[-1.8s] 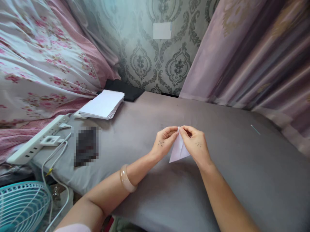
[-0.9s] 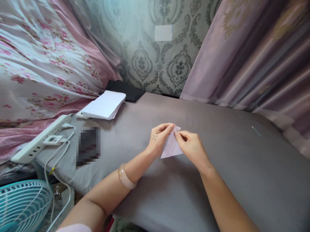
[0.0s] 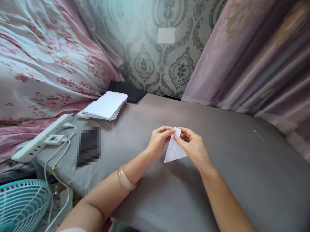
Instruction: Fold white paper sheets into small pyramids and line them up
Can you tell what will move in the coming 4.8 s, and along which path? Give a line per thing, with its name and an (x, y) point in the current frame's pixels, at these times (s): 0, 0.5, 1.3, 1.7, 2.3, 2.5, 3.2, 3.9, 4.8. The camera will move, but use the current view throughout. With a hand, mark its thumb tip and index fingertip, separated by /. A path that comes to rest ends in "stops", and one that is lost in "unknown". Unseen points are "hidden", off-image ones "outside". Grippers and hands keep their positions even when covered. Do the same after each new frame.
folded white paper: (175, 148) (173, 148) (170, 148) (174, 147) (175, 152) (174, 152) (185, 147) (188, 145) (180, 135)
left hand: (176, 131)/(174, 132) (174, 130)/(172, 132) (176, 129)/(176, 130) (176, 128)/(174, 130) (177, 133)/(173, 136) (177, 135)/(173, 137) (185, 132)/(183, 133) (187, 143)/(186, 142) (177, 135)/(178, 136)
right hand: (174, 136)/(174, 129) (174, 136)/(173, 128) (179, 141)/(173, 130) (177, 132)/(174, 133) (174, 136)/(173, 140) (173, 139)/(173, 141) (187, 137)/(185, 136) (193, 134)/(189, 135) (183, 135)/(181, 131)

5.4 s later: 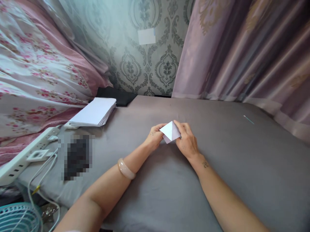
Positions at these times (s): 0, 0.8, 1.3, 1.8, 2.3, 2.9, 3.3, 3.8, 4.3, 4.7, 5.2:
folded white paper: (170, 131) (167, 131) (172, 136) (172, 138) stops
left hand: (170, 132)/(172, 126) (166, 126)/(166, 124) (168, 131)/(169, 132) (168, 135)/(167, 135) (167, 136)/(166, 137) (167, 142)/(166, 138) (165, 146)/(168, 143) (165, 143)/(167, 140) (166, 139)/(166, 140) (165, 136)/(164, 138) (164, 135)/(164, 135)
right hand: (180, 135)/(174, 121) (179, 133)/(175, 126) (176, 130)/(176, 135) (177, 134)/(177, 137) (178, 139)/(171, 138) (171, 143)/(170, 138) (173, 143)/(171, 135) (178, 149)/(169, 143) (174, 144)/(170, 140) (179, 137)/(178, 140) (179, 137)/(182, 140)

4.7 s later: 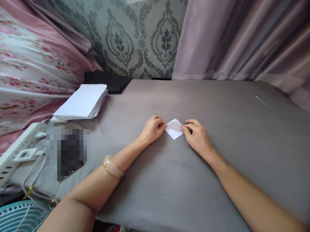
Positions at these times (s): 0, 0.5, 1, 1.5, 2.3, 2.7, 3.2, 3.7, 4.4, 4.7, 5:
folded white paper: (174, 129) (175, 129) (175, 129) (175, 128) (172, 131) (174, 118) (176, 123) (172, 127) stops
left hand: (166, 126)/(166, 127) (166, 125)/(165, 124) (165, 126)/(172, 124) (167, 127)/(166, 126) (171, 119)/(168, 114) (176, 126)/(173, 121) (168, 125)/(170, 125) (166, 130)/(167, 131) (164, 127)/(161, 130) (164, 127)/(160, 129) (162, 127)/(166, 123)
right hand: (183, 126)/(181, 129) (183, 126)/(186, 129) (185, 129)/(173, 124) (184, 127)/(176, 117) (177, 126)/(177, 126) (179, 122)/(185, 121) (184, 123)/(180, 120) (180, 132)/(176, 132) (178, 126)/(181, 129) (179, 126)/(182, 129) (180, 126)/(179, 122)

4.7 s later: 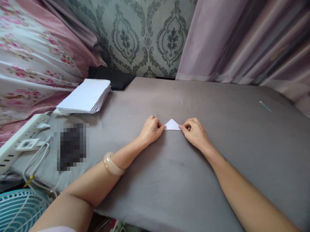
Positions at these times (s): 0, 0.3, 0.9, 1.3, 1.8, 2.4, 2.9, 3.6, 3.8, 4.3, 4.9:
folded white paper: (172, 126) (172, 126) (171, 125) (171, 125) (175, 124) (175, 130) (179, 128) (177, 122) (178, 122) (179, 127) (180, 132)
left hand: (164, 126)/(161, 128) (163, 126)/(167, 122) (163, 125)/(165, 124) (164, 128)/(163, 127) (169, 124)/(166, 126) (177, 126)/(174, 126) (177, 127)/(174, 127) (174, 123)/(172, 124) (174, 124)/(173, 124) (174, 119)/(179, 125) (179, 132)/(174, 131)
right hand: (180, 126)/(183, 130) (181, 126)/(181, 122) (182, 129)/(172, 123) (182, 129)/(172, 123) (186, 125)/(181, 124) (185, 124)/(184, 118) (180, 125)/(178, 126) (180, 125)/(182, 123) (179, 126)/(179, 125) (182, 128)/(178, 128) (185, 127)/(183, 133)

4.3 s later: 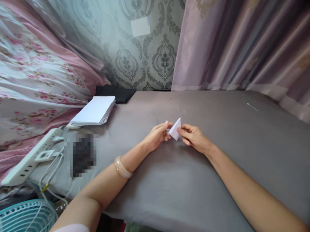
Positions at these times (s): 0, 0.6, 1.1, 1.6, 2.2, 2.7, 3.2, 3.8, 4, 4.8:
folded white paper: (175, 130) (177, 134) (174, 126) (173, 131) (173, 128) (176, 130) (177, 127) (176, 137) stops
left hand: (171, 122)/(176, 128) (176, 133)/(172, 133) (174, 129)/(168, 126) (174, 127)/(174, 125) (171, 126)/(169, 125) (174, 130)/(171, 132) (169, 123)/(169, 128) (172, 139)/(176, 138) (173, 139)/(174, 139) (172, 132)/(169, 136)
right hand: (178, 129)/(175, 131) (180, 129)/(179, 135) (177, 128)/(179, 126) (175, 129)/(175, 129) (174, 132)/(178, 136) (178, 128)/(182, 132) (180, 126)/(179, 130) (180, 133)/(177, 134) (185, 138)/(177, 137) (180, 133)/(183, 138)

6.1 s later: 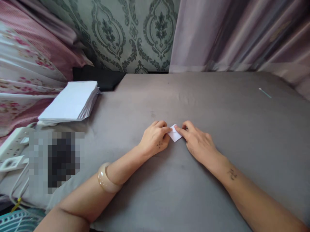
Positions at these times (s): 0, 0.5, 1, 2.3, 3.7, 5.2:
folded white paper: (175, 133) (175, 134) (173, 130) (173, 129) (172, 128) (175, 134)
left hand: (167, 133)/(173, 131) (171, 132)/(170, 130) (175, 124)/(171, 119) (169, 133)/(168, 134) (168, 133)/(172, 133) (179, 138)/(175, 132)
right hand: (189, 134)/(174, 128) (177, 130)/(175, 128) (177, 127)/(175, 125) (178, 132)/(177, 134) (181, 134)/(170, 128) (180, 131)/(183, 122)

